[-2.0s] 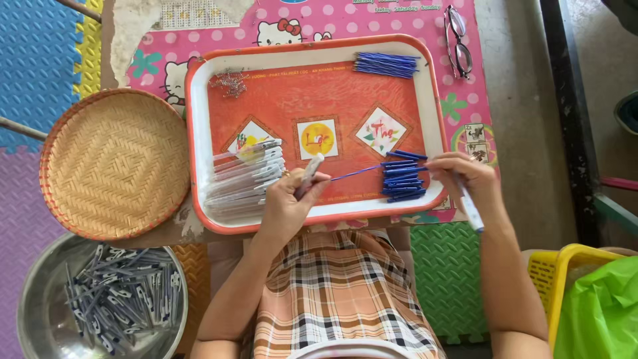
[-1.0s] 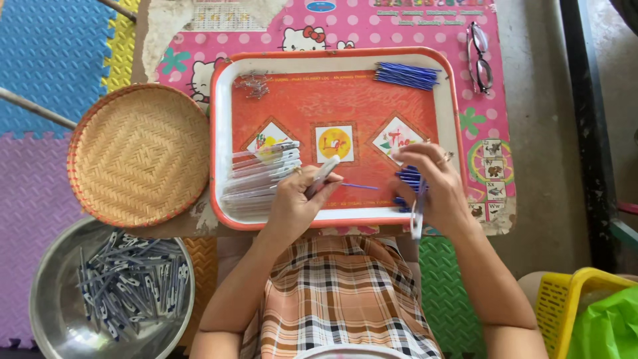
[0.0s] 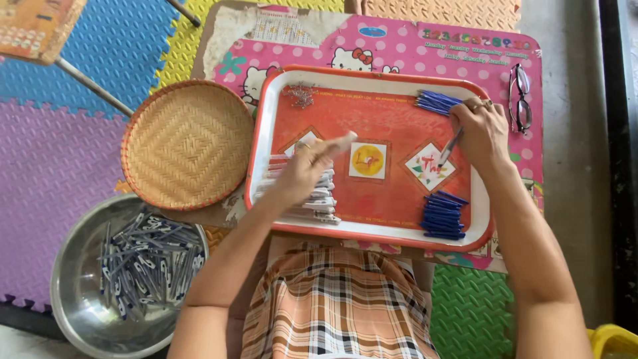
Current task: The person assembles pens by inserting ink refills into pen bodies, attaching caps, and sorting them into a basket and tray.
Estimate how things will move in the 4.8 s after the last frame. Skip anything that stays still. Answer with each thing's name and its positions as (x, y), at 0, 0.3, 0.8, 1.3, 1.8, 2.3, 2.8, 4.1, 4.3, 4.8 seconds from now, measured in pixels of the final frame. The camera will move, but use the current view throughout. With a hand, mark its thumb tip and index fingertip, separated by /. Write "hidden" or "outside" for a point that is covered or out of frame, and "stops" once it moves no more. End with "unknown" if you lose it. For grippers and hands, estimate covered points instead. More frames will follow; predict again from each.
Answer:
white and blue retractable pen: (451, 146) (454, 137) (483, 231) (494, 237) (495, 240) (501, 243) (512, 231) (492, 238) stops
clear pen barrel with white clip: (331, 146) (292, 115) (304, 151) hidden hidden hidden hidden hidden hidden hidden
bunch of white and blue pens: hidden hidden hidden hidden hidden hidden hidden (83, 214) (156, 140) (209, 137)
left hand: (340, 150)/(357, 141) (294, 122)/(298, 114) (311, 153)/(314, 146) (106, 215)/(79, 214) (194, 238)/(188, 244) (188, 242)/(184, 240) (186, 233)/(152, 257) (106, 239)/(102, 243) (154, 177)/(156, 152) (186, 119)/(162, 120)
right hand: (451, 112)/(453, 114) (456, 109)/(458, 106) (468, 200)/(466, 192) (488, 199)/(475, 196) (489, 196)/(477, 199) (496, 199)/(483, 201) (507, 189)/(497, 191) (483, 190)/(478, 195) stops

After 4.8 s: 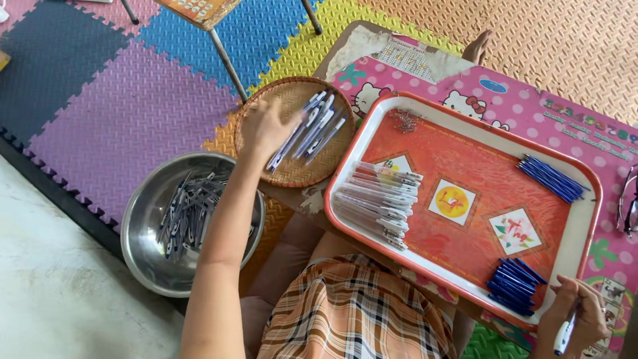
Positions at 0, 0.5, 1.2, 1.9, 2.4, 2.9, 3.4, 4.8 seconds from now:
white and blue retractable pen: (567, 327) (568, 309) outside (543, 329) (528, 329) outside (578, 301) (500, 305)
clear pen barrel with white clip: hidden hidden hidden (445, 273) (446, 278) (435, 272) (446, 317) (452, 221)
blue pen plunger: hidden hidden hidden (455, 234) (457, 249) (449, 242) (499, 263) (557, 271)
left hand: (305, 110)/(281, 104) (244, 125)/(246, 110) (337, 149)/(339, 138) (436, 290)/(459, 259) (437, 293)/(456, 261) (432, 289)/(448, 257) (436, 329)/(478, 294) (455, 223)/(455, 215)
right hand: (573, 277)/(560, 279) (565, 284)/(583, 278) outside/(593, 327) (487, 299)/(490, 292) (463, 293)/(473, 293) (494, 301)/(479, 290) (522, 239)/(497, 249) (453, 271)/(451, 257)

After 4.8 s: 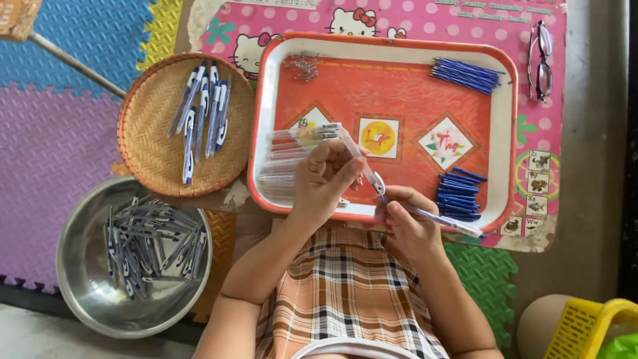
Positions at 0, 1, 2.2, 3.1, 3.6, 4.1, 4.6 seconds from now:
white and blue retractable pen: (439, 219) (408, 152) (362, 157) (472, 230) (413, 243) (501, 239) (479, 235)
clear pen barrel with white clip: (361, 162) (305, 116) (293, 116) hidden hidden hidden hidden
clear pen barrel with white clip: hidden hidden hidden (192, 102) (368, 224) (372, 199) (380, 204)
blue pen plunger: hidden hidden hidden (171, 61) (395, 207) (359, 145) (377, 163)
left hand: (362, 163)/(363, 154) (313, 119)/(315, 109) (241, 108)/(226, 51) (212, 145)/(212, 130) (373, 243)/(383, 220) (376, 220)/(384, 173) (394, 227)/(392, 180)
right hand: (389, 205)/(384, 191) (368, 117)/(364, 112) (328, 125)/(328, 121) (426, 205)/(404, 219) (362, 225)/(364, 211) (431, 220)/(437, 212) (408, 217)/(414, 209)

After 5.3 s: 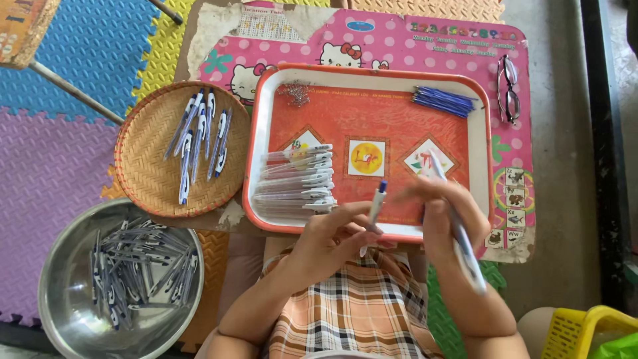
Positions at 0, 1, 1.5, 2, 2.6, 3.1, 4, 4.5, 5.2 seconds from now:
white and blue retractable pen: (458, 224) (531, 210) (480, 204) (435, 218) (418, 240) (421, 238) (445, 99) (489, 182) (501, 219)
clear pen barrel with white clip: (372, 219) (369, 274) (363, 257) (362, 254) (346, 233) (355, 198) (278, 72) (300, 143) hidden
blue pen plunger: (383, 186) (467, 205) (451, 182) hidden hidden hidden hidden hidden hidden
thin blue ink refill: hidden (426, 231) (413, 214) (416, 194) hidden hidden hidden hidden hidden
left hand: (377, 238)/(383, 206) (367, 288)/(406, 239) (361, 275)/(389, 227) (355, 267)/(395, 225) (351, 237)/(386, 229) (372, 215)/(370, 200) (287, 83)/(288, 68) (304, 147)/(312, 136) (221, 133)/(218, 127)
right hand: (435, 204)/(415, 180) (484, 197)/(482, 194) (466, 192)/(459, 186) (409, 217)/(404, 215) (401, 225)/(389, 216) (399, 221)/(396, 220) (435, 91)/(436, 85) (465, 161)/(466, 157) (491, 182)/(489, 183)

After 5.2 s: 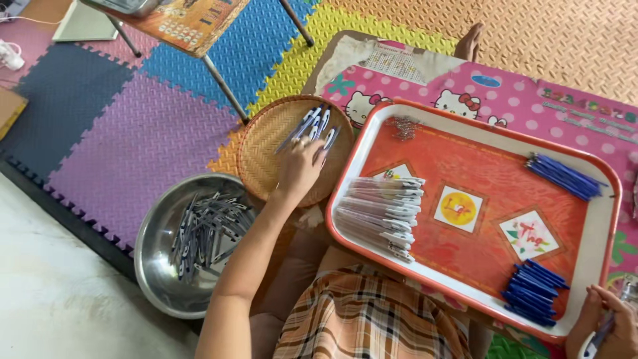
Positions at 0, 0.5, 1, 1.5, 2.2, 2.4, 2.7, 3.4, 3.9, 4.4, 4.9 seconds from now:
white and blue retractable pen: (601, 334) (596, 327) (470, 307) (507, 352) (538, 334) (529, 345) outside (579, 293) (572, 301) (570, 309) (508, 302)
clear pen barrel with white clip: hidden hidden (409, 268) (413, 242) (443, 279) (444, 274) (437, 268) (451, 328) (431, 284) (458, 279) (466, 231)
blue pen plunger: hidden hidden hidden (395, 198) (437, 240) (439, 241) (440, 229) (513, 263) (554, 266) hidden hidden
left hand: (324, 150)/(324, 144) (314, 170)/(320, 154) (411, 262)/(417, 257) (414, 244)/(418, 216) (438, 285)/(450, 244) (437, 279)/(452, 251) (440, 280)/(451, 245) (449, 333)/(490, 295) (435, 287)/(455, 261) (456, 290)/(469, 266) (470, 237)/(475, 231)
right hand: (598, 286)/(595, 288) (586, 297)/(593, 287) (455, 288)/(446, 270) (509, 334)/(469, 300) (470, 294)/(478, 288) (461, 291)/(470, 290) (452, 300)/(447, 286) (537, 237)/(511, 244) (573, 274)/(569, 272) (548, 262)/(541, 254) (471, 267)/(467, 258)

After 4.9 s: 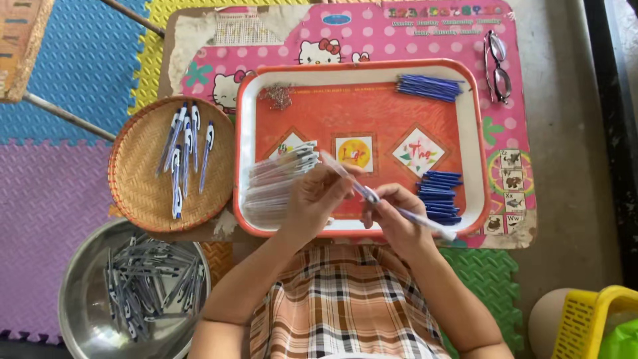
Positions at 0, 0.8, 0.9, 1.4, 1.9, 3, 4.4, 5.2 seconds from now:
white and blue retractable pen: (417, 218) (420, 213) (420, 215) (430, 101) (388, 181) (417, 239) (405, 238) (493, 199)
clear pen barrel with white clip: (348, 177) (333, 121) (366, 169) (268, 95) (278, 157) hidden hidden hidden
thin blue ink refill: (371, 199) (376, 185) (385, 192) (428, 84) hidden hidden hidden hidden
clear pen barrel with white clip: hidden hidden hidden hidden hidden (270, 202) (334, 235) (350, 263)
blue pen plunger: hidden hidden hidden hidden hidden (249, 158) (331, 196) (450, 158)
left hand: (352, 181)/(358, 172) (333, 133)/(344, 132) (373, 181)/(376, 167) (285, 101)/(280, 96) (270, 158)/(271, 148) (270, 214)/(268, 178) (338, 244)/(337, 214) (353, 275)/(366, 223)
right hand: (378, 202)/(374, 195) (382, 197)/(371, 182) (382, 195)/(371, 185) (436, 90)/(435, 86) (367, 166)/(362, 159) (357, 229)/(361, 221) (371, 214)/(354, 200) (467, 171)/(463, 158)

